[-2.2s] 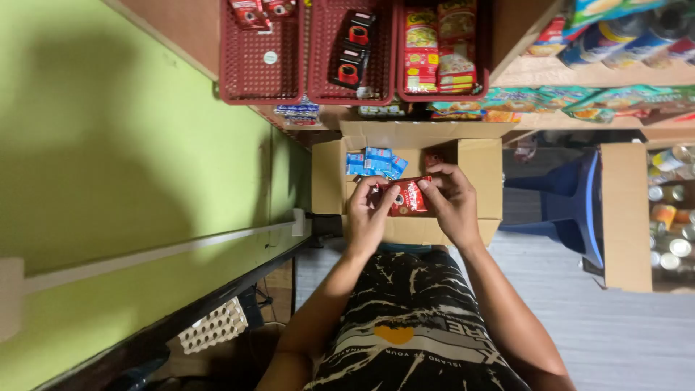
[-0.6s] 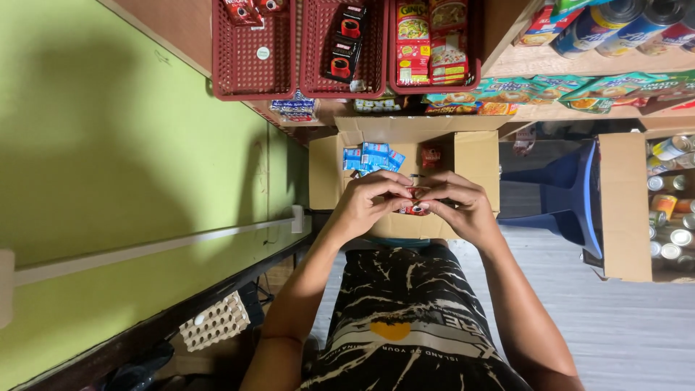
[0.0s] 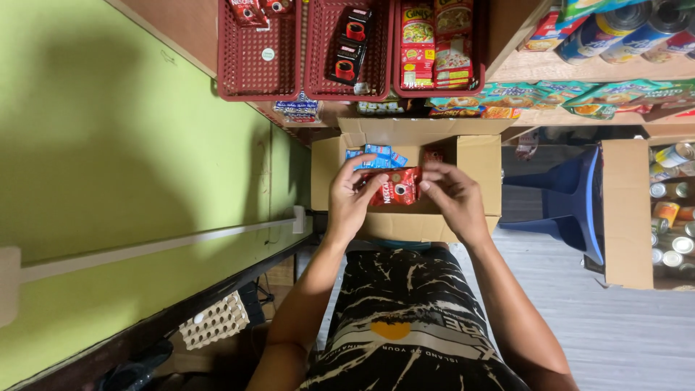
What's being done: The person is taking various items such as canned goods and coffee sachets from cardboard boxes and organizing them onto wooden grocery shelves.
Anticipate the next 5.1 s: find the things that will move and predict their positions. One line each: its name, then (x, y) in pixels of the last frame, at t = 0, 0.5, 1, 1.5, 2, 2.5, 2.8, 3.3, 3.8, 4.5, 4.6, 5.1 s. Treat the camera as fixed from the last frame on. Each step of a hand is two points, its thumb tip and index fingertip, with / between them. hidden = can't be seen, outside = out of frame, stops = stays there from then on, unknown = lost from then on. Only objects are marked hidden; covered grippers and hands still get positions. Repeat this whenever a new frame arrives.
red Nescafe coffee sachet: (397, 187) (402, 184) (399, 173) (260, 55) (268, 14) (280, 12) stops
red Nescafe coffee sachet: (433, 157) (433, 157) (433, 157) (433, 157) (433, 157) (433, 157) (433, 157) (433, 157) (433, 157) (429, 162) (423, 173) (415, 209)
left hand: (386, 178)/(381, 158) (380, 186)/(388, 193) (379, 181)/(375, 175) (243, 51)/(249, 49) (264, 39)/outside (281, 35)/outside (300, 47)/(279, 22) (401, 166)/(396, 151) (434, 165)/(421, 162) (417, 164)/(417, 161) (408, 170)/(411, 169) (402, 205)/(405, 192)
right hand: (425, 183)/(425, 168) (429, 180)/(428, 185) (426, 172)/(421, 181) (411, 190)/(408, 179) (409, 191)/(407, 181) (408, 193)/(407, 183) (428, 195)/(428, 187) (444, 198)/(443, 183) (450, 212)/(452, 201) (463, 214)/(465, 206) (457, 206)/(463, 193) (420, 218)/(421, 198)

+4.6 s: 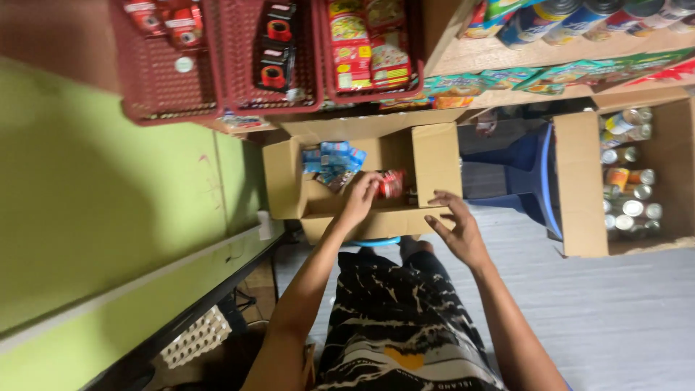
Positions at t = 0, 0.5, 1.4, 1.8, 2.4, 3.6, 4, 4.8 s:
red Nescafe coffee sachet: (390, 184) (385, 236) (380, 238) (360, 225) (366, 221) (363, 215) (398, 196) (369, 228)
left hand: (375, 181)/(378, 179) (370, 237)/(371, 223) (370, 227)/(370, 221) (346, 218)/(339, 205) (333, 211)/(347, 203) (364, 237)/(362, 205) (338, 228)/(349, 214) (376, 238)/(365, 207)
right hand: (428, 219)/(432, 204) (391, 243)/(390, 221) (395, 228)/(395, 220) (375, 226)/(371, 224) (386, 218)/(381, 235) (385, 231)/(379, 212) (426, 208)/(418, 203) (387, 226)/(384, 208)

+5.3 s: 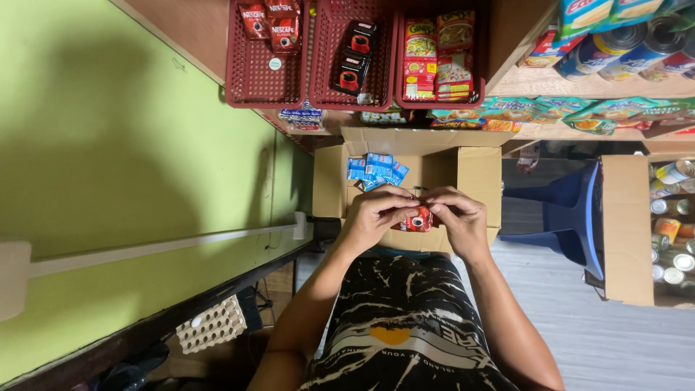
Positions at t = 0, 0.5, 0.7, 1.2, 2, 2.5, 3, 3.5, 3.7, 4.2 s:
red Nescafe coffee sachet: (414, 217) (393, 202) (390, 202) (354, 165) (283, 39) (286, 50) stops
red Nescafe coffee sachet: hidden hidden hidden hidden hidden hidden (458, 205) (446, 200) (441, 198) (430, 194)
left hand: (413, 212)/(415, 198) (395, 191)/(380, 175) (386, 186)/(369, 166) (361, 171)/(345, 152) (289, 52)/(262, 25) (290, 68)/(261, 42) (359, 192)/(354, 184) (381, 201)/(377, 185) stops
right hand: (432, 205)/(430, 203) (416, 200)/(414, 211) (414, 199)/(411, 210) (410, 194)/(402, 182) (417, 200)/(411, 192) (428, 215)/(426, 206) (431, 214)/(429, 210) (435, 193)/(440, 178) (436, 198)/(441, 182) (435, 197)/(437, 188)

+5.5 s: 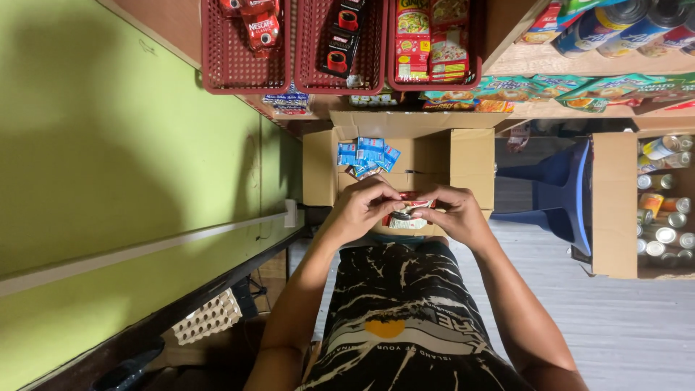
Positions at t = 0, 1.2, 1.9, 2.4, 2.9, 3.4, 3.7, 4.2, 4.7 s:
red Nescafe coffee sachet: (407, 213) (403, 186) (410, 209) (404, 211) (401, 195) (393, 195) (391, 181) (234, 55) (223, 13)
left hand: (400, 206)/(397, 199) (383, 189)/(375, 166) (402, 209)/(402, 195) (395, 201)/(391, 195) (371, 184)/(384, 192) (363, 180)/(376, 194) (384, 198)/(372, 174) (237, 69)/(215, 49) (208, 36)/(196, 0)
right hand: (418, 213)/(416, 202) (418, 195)/(419, 178) (422, 212)/(422, 194) (413, 208)/(413, 201) (421, 189)/(419, 200) (414, 192)/(408, 209) (416, 183)/(402, 186) (397, 194)/(397, 186) (399, 202)/(400, 193)

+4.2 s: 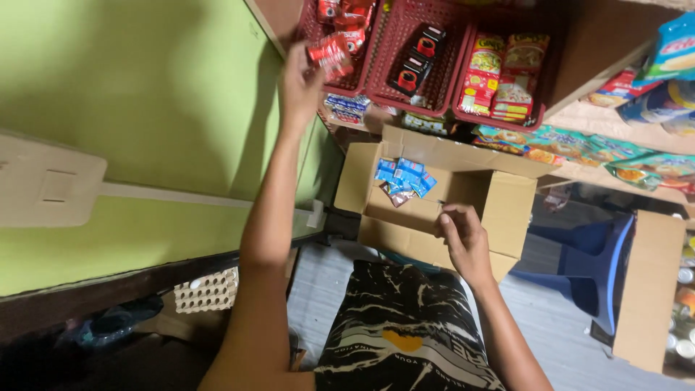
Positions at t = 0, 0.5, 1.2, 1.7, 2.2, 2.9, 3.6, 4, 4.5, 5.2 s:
red Nescafe coffee sachet: (329, 55) (325, 19) (335, 21) (339, 18) (328, 24) (331, 47) (329, 47) (336, 37) stops
left hand: (326, 69)/(313, 47) (304, 36)/(305, 3) (312, 32)/(317, 13) (308, 35)/outside (331, 40)/(326, 7) (314, 58)/(315, 35) (310, 50)/(308, 29) (321, 56)/(338, 16) (344, 62)/(336, 57) (423, 196)/(427, 185)
right hand: (443, 218)/(444, 210) (441, 227)/(443, 218) (433, 225)/(434, 218) (437, 234)/(438, 225) (434, 235)/(436, 225) (433, 238)/(434, 229) (431, 239)/(433, 229) (432, 237)/(433, 228) (439, 237)/(442, 227) (452, 227)/(452, 221)

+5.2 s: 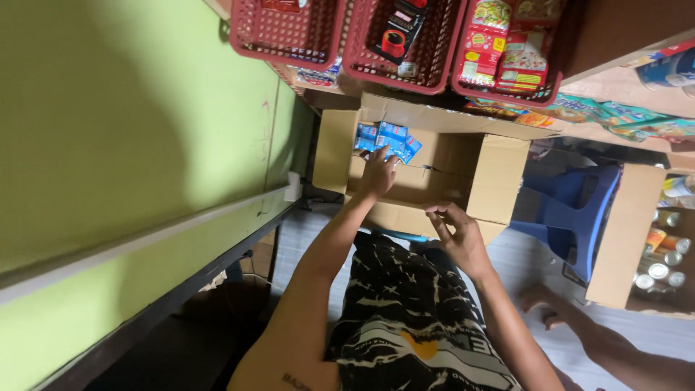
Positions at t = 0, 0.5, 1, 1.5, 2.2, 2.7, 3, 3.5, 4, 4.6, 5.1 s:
blue milk powder sachet: (391, 137) (392, 130) (388, 142) (450, 268) (463, 376) (443, 311) (451, 303) (435, 299) (395, 293) (387, 288) (371, 296)
bunch of black coffee sachets: (400, 26) (400, 26) (400, 26) (400, 26) (400, 26) (400, 26) (367, 16) (371, 2) (240, 37) (226, 57) (241, 65)
left hand: (393, 169)/(396, 157) (392, 158)/(393, 154) (390, 155)/(384, 146) (408, 208)/(409, 202) (414, 215)/(405, 187) (391, 111)/(367, 77) (377, 57)/outside (374, 43)/outside (245, 75)/(234, 13) (214, 71)/(224, 23) (251, 81)/(246, 48)
right hand: (431, 218)/(429, 210) (445, 219)/(443, 210) (436, 216)/(433, 208) (413, 229)/(412, 214) (420, 225)/(420, 211) (418, 209)/(420, 198) (424, 210)/(425, 198) (426, 207)/(425, 195) (417, 207)/(418, 195) (418, 211)/(419, 200) (413, 213)/(414, 201)

